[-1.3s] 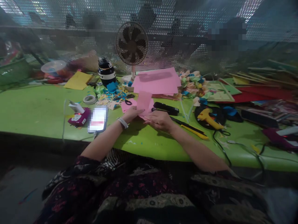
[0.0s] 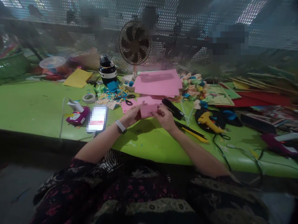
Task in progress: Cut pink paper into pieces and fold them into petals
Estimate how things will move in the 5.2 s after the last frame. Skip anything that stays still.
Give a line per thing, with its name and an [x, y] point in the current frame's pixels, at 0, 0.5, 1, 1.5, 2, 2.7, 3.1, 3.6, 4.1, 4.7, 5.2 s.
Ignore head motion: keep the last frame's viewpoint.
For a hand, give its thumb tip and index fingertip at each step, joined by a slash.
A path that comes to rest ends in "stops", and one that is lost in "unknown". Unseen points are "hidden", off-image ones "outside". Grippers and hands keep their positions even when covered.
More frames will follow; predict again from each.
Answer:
pink paper strip: [149, 111] [149, 102] [151, 105] [152, 105] [153, 110] [153, 110] [152, 108] [152, 105] [148, 112] [144, 113] [145, 113]
left hand: [145, 101]/[148, 105] [153, 113]/[150, 104] [152, 110]/[149, 110] [152, 108]/[148, 111] [153, 113]/[149, 111] [153, 114]/[150, 109] [152, 113]/[149, 104] [150, 110]/[146, 103] unknown
right hand: [151, 112]/[153, 114] [156, 108]/[157, 109] [155, 108]/[158, 115] [156, 108]/[160, 116] [156, 108]/[158, 115] [156, 108]/[161, 116] [156, 108]/[160, 116] [157, 108]/[159, 115] [154, 110]/[154, 113] [141, 140]/[141, 121] [142, 139]/[141, 122]

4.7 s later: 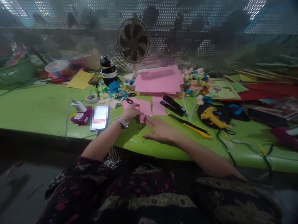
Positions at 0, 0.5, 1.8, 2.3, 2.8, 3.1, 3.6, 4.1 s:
left hand: [145, 115]/[141, 107] [150, 126]/[149, 117] [147, 143]/[144, 120] [147, 144]/[145, 120] [146, 140]/[144, 121] [150, 120]/[142, 122] [149, 126]/[144, 125] [137, 125]/[130, 124]
right hand: [143, 137]/[142, 119] [144, 136]/[143, 120] [147, 121]/[151, 119] [140, 126]/[149, 124] [150, 126]/[160, 123] stops

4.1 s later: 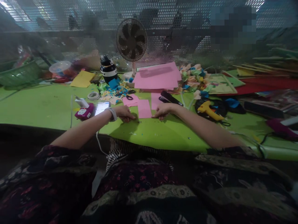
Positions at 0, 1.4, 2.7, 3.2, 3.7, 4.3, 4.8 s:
yellow and black utility knife: [187, 118] [187, 118] [169, 114] [170, 115] [170, 116] [166, 118] [165, 117]
left hand: [137, 120]/[131, 119] [143, 109]/[141, 109] [144, 110]/[141, 111] [143, 116]/[149, 112] stops

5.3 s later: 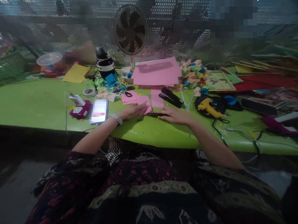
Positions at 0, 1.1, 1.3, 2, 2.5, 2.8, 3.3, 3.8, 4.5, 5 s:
pink paper strip: [145, 105] [146, 107] [146, 107] [147, 114] [146, 108] [146, 108] [146, 108] [146, 108] [142, 104] [148, 98]
small pink paper rectangle: hidden [144, 107] [144, 108] [144, 105] [134, 98] [124, 98] [128, 97] stops
yellow and black utility knife: [164, 116] [187, 115] [186, 116] hidden hidden hidden hidden hidden [190, 117] [190, 117]
left hand: [140, 110]/[146, 103] [144, 114]/[142, 109] [142, 113]/[144, 109] [143, 111]/[144, 106] [133, 100]/[131, 100] [122, 100]/[120, 99] [124, 98]/[122, 96] [121, 94]/[121, 91] [144, 97]/[140, 100] [144, 96]/[144, 94]
right hand: [159, 118]/[154, 116] [181, 116]/[177, 114] [170, 111]/[167, 108] [149, 112]/[152, 110] [138, 98]/[142, 99] [130, 97]/[130, 97] [130, 90]/[128, 92] [142, 106]/[140, 104] [148, 107]/[143, 106] [151, 99]/[151, 102]

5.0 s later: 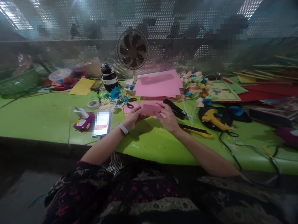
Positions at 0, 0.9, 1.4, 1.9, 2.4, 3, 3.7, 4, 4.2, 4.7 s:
left hand: [146, 108]/[146, 106] [151, 113]/[151, 112] [151, 112]/[151, 112] [151, 111]/[150, 112] [155, 123]/[153, 119] [150, 122]/[149, 115] [149, 121]/[149, 112] [148, 119]/[147, 112] [148, 120]/[145, 113] [148, 123]/[147, 112]
right hand: [153, 112]/[153, 114] [152, 112]/[159, 118] [152, 112]/[160, 118] [154, 110]/[160, 110] [154, 111]/[159, 115] [147, 119]/[154, 122] [147, 121]/[152, 121] [148, 120]/[152, 122] [150, 121]/[152, 122] [149, 122]/[152, 124]

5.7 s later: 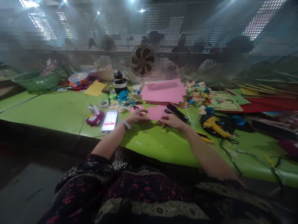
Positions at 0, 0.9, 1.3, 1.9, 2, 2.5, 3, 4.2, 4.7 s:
pink paper strip: [155, 113] [153, 117] [152, 121] [148, 123] [148, 123] [151, 120] stops
yellow and black utility knife: [201, 136] [201, 136] [201, 136] [189, 132] [189, 132] [180, 125] [176, 126] stops
left hand: [149, 120]/[148, 113] [145, 125]/[146, 118] [151, 124]/[151, 121] [151, 139]/[149, 125] [151, 139]/[150, 125] [152, 132]/[151, 120] unknown
right hand: [157, 123]/[159, 123] [156, 125]/[159, 126] [154, 128]/[158, 129] [188, 134]/[183, 130] [186, 135]/[181, 130] [169, 123]/[166, 117] [170, 126]/[166, 121] stops

